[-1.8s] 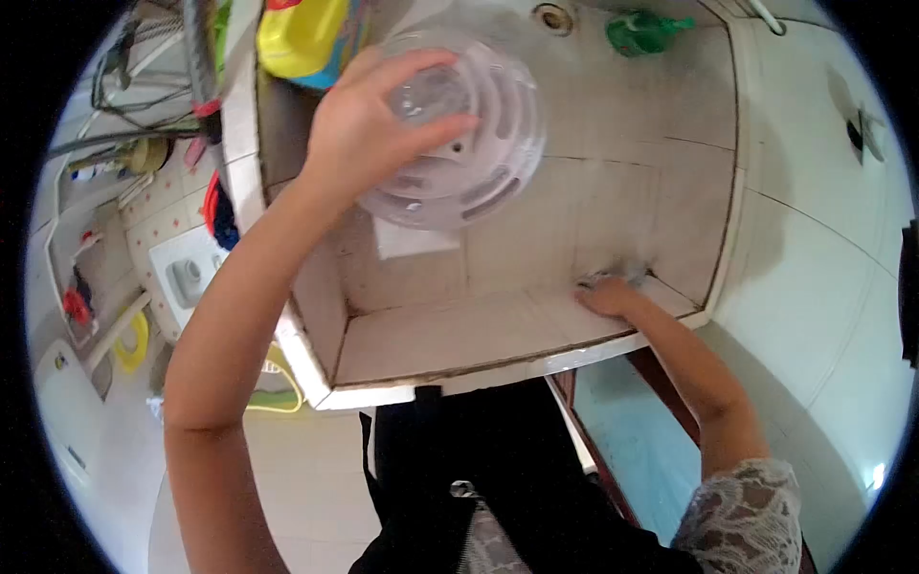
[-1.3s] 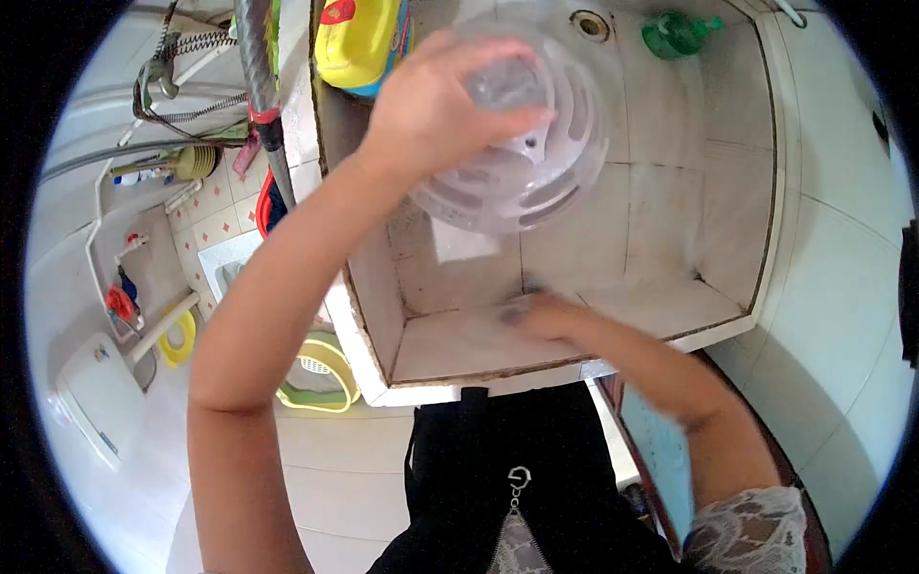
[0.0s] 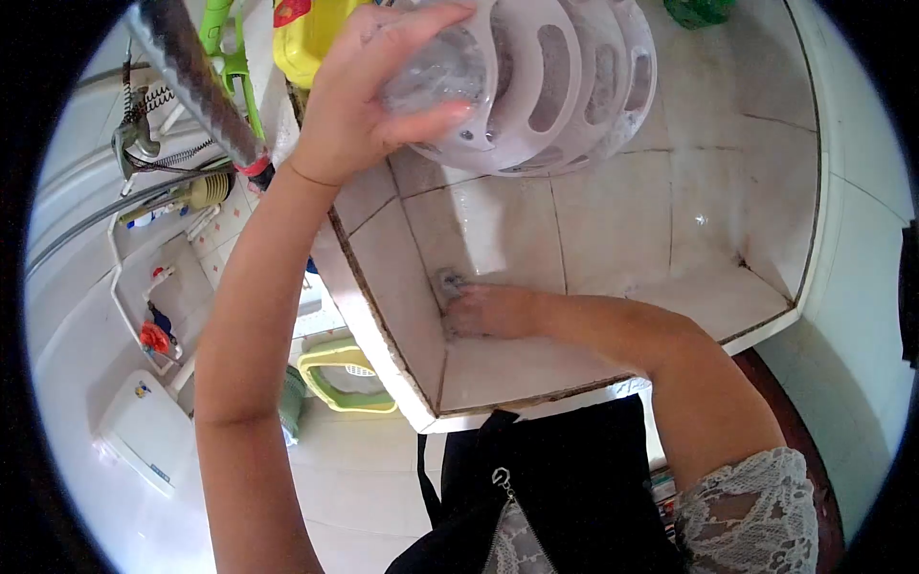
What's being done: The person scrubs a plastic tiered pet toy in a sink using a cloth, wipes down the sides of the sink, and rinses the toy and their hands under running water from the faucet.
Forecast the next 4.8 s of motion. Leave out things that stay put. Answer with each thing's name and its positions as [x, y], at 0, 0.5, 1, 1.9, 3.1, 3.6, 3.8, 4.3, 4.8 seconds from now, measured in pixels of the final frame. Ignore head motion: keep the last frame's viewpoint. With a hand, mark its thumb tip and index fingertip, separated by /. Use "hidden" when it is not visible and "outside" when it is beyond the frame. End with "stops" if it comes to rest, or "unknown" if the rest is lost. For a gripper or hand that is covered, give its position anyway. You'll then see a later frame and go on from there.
pink plastic tiered pet toy: [528, 79] [539, 64] [538, 21] [636, 145] [670, 105] [674, 93] [706, 123] [574, 58] [623, 67]
crumpled gray cloth: [451, 291] [598, 267] [636, 233] [694, 177] [663, 200] [636, 231] stops
flat gray scouring cloth: hidden hidden hidden [725, 193] [704, 206] [693, 241] stops
left hand: [464, 111]/[456, 14] [468, 121]/[478, 25] [435, 107]/[401, 21] [638, 199]/[618, 150] [673, 141]/[660, 93] [687, 116]/[665, 67] [710, 44]/outside [636, 55]/[601, 41] [669, 63]/[610, 56]
right hand: [474, 331]/[454, 326] [615, 302]/[591, 298] [492, 153]/[482, 150] [703, 142]/[736, 165] [664, 177]/[658, 149] unknown

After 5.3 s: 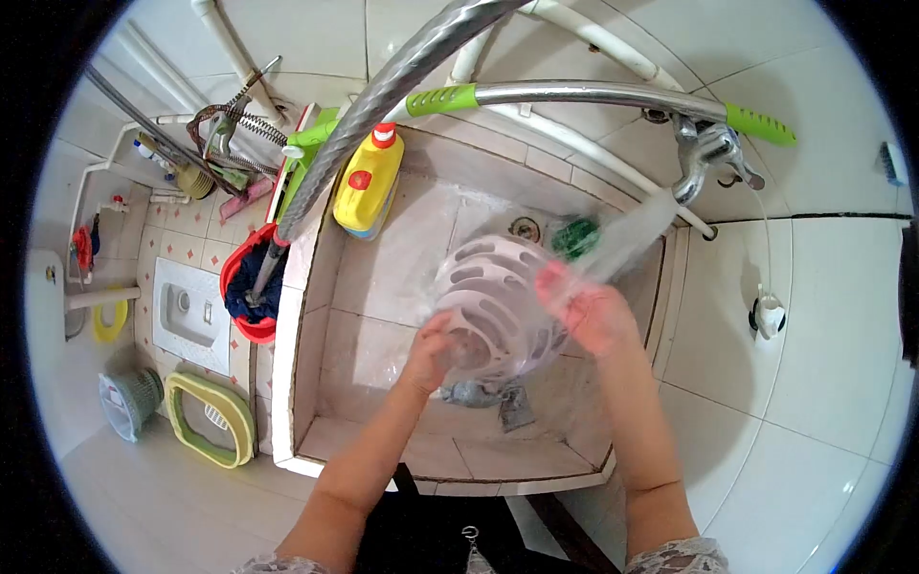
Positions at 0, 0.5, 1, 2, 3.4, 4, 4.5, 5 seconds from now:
pink plastic tiered pet toy: [497, 309] [484, 317] [499, 321] [481, 307] [501, 309] [442, 344] [416, 385] [433, 407]
left hand: [453, 339]/[462, 312] [411, 314]/[427, 320] [472, 326]/[453, 293] [477, 319]/[463, 290] [492, 385]/[504, 380] [403, 422]/[406, 386] [342, 329]/[365, 308] [395, 351]/[401, 351]
right hand: [571, 279]/[553, 266] [548, 279]/[537, 270] [573, 288]/[545, 281] [557, 309]/[537, 306] [561, 287]/[547, 269] [501, 334]/[501, 326] [480, 337]/[477, 330] [424, 344]/[467, 338]

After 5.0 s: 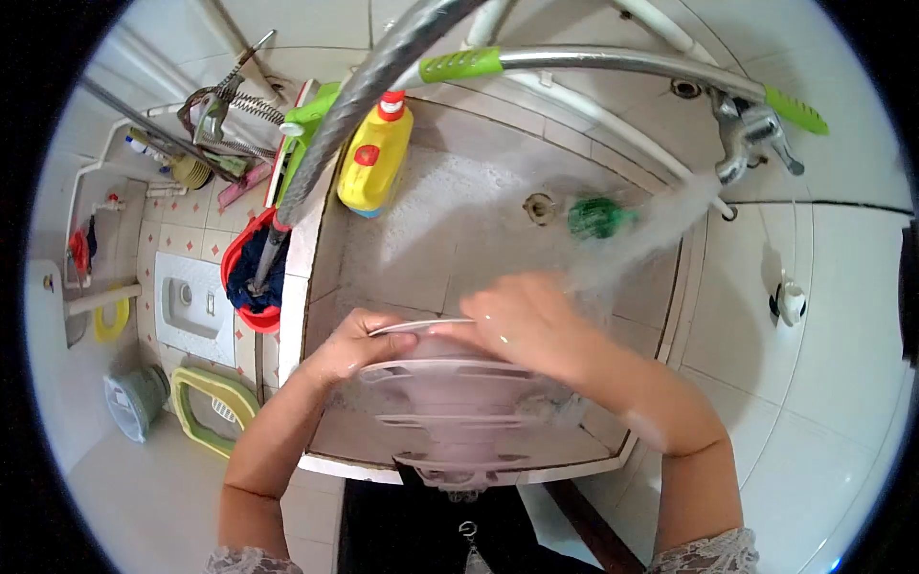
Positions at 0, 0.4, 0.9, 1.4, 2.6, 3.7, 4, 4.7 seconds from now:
pink plastic tiered pet toy: [457, 402] [433, 386] [426, 383] [420, 389] [421, 386] [436, 388] stops
flat gray scouring cloth: hidden hidden [514, 363] [488, 356] [478, 346] [484, 345] [440, 319] [538, 355]
left hand: [413, 342]/[417, 341] [371, 333]/[378, 337] [378, 336]/[380, 344] [391, 346]/[389, 355] [391, 347]/[391, 355] [403, 349]/[402, 355] [403, 349]/[402, 352] [397, 354]/[398, 356]
right hand: [446, 335]/[492, 325] [540, 344]/[543, 337] [521, 348]/[513, 330] [477, 350]/[475, 336] [476, 335]/[474, 335] [467, 349]/[469, 341] [440, 333]/[447, 322] [521, 355]/[524, 344]

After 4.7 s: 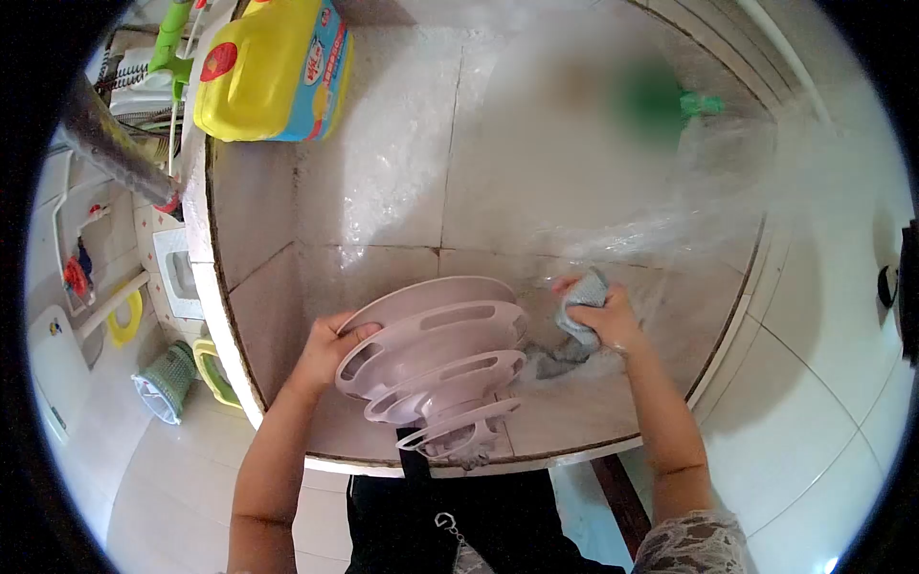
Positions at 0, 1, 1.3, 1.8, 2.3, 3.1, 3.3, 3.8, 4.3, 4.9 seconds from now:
pink plastic tiered pet toy: [435, 366] [455, 369] [458, 368] [453, 361] [464, 360] [489, 364] [485, 353] [454, 296] stops
flat gray scouring cloth: [582, 306] [496, 316] [559, 327] [458, 256] [494, 256] [423, 281] [469, 255] [584, 273] stops
left hand: [375, 326]/[380, 324] [399, 321]/[404, 321] [397, 324]/[401, 325] [395, 324]/[399, 316] [409, 322]/[413, 316] [433, 301]/[437, 298] [420, 314]/[425, 308] [381, 215]/[382, 195] [772, 520]/[805, 445] [603, 151]/[596, 158]
right hand: [556, 312]/[562, 289] [481, 343]/[471, 266] [546, 328]/[543, 302] [446, 287]/[467, 250] [488, 289]/[491, 265] [446, 305]/[449, 280] [474, 279]/[473, 250] [565, 215]/[579, 176] [498, 72]/[518, 76] outside

